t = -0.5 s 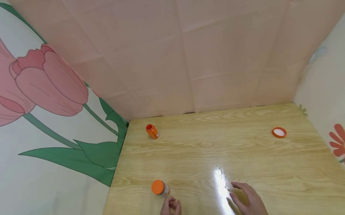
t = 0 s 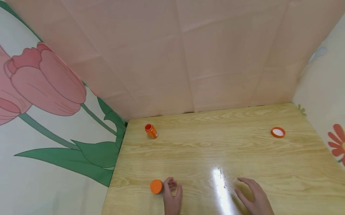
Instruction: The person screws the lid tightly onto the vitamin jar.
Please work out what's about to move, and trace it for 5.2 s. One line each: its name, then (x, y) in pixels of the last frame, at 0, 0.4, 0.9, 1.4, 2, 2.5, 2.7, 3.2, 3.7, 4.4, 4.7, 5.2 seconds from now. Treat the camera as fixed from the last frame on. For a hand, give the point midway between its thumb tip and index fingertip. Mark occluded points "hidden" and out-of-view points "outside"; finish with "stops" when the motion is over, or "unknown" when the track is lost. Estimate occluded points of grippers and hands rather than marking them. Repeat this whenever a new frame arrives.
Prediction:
clear jar with orange lid: (158, 187) (151, 187) (149, 185) stops
left hand: (183, 182) (175, 179) (172, 174) (170, 168) (168, 160) (168, 155) (168, 153) (166, 149) (164, 146) (162, 142) (161, 140) (159, 139)
right hand: (243, 186) (248, 183) (252, 181) (252, 177) (254, 167) (258, 162) (259, 161) (263, 156) (268, 152) (272, 148) (274, 145) (278, 143)

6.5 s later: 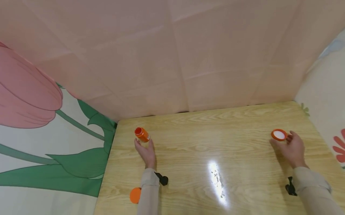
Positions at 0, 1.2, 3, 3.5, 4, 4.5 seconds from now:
orange vitamin jar: (142, 135) (142, 135) (150, 144) (153, 148) (157, 153) (159, 155)
orange lid with white liner: (279, 135) (278, 136) hidden hidden (268, 160) (268, 161)
left hand: (149, 139) (146, 135) (156, 142) (160, 146) (164, 151) (166, 152)

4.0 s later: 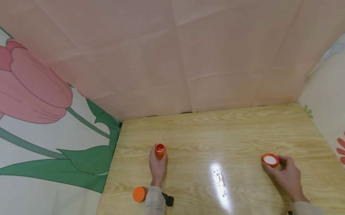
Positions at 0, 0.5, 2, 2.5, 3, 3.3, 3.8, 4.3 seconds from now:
orange vitamin jar: (160, 151) (162, 153) (182, 169) (189, 175) (195, 178) (198, 180) (205, 185) (208, 187)
orange lid with white liner: (270, 160) (270, 161) (265, 173) (263, 177) (260, 180) (258, 185) (250, 189) (242, 190)
left hand: (167, 149) (169, 151) (190, 168) (198, 173) (205, 176) (207, 179) (214, 184) (217, 185)
right hand: (278, 161) (277, 162) (273, 173) unknown

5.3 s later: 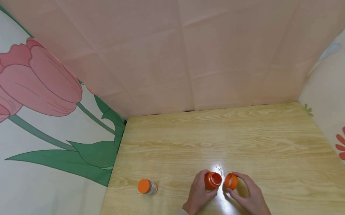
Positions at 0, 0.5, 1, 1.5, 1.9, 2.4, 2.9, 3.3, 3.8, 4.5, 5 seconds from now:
orange lid with white liner: (231, 182) (230, 181) (226, 180) (225, 179) stops
right hand: (236, 183) (235, 182) (231, 181) (230, 180) (229, 181) (228, 180) stops

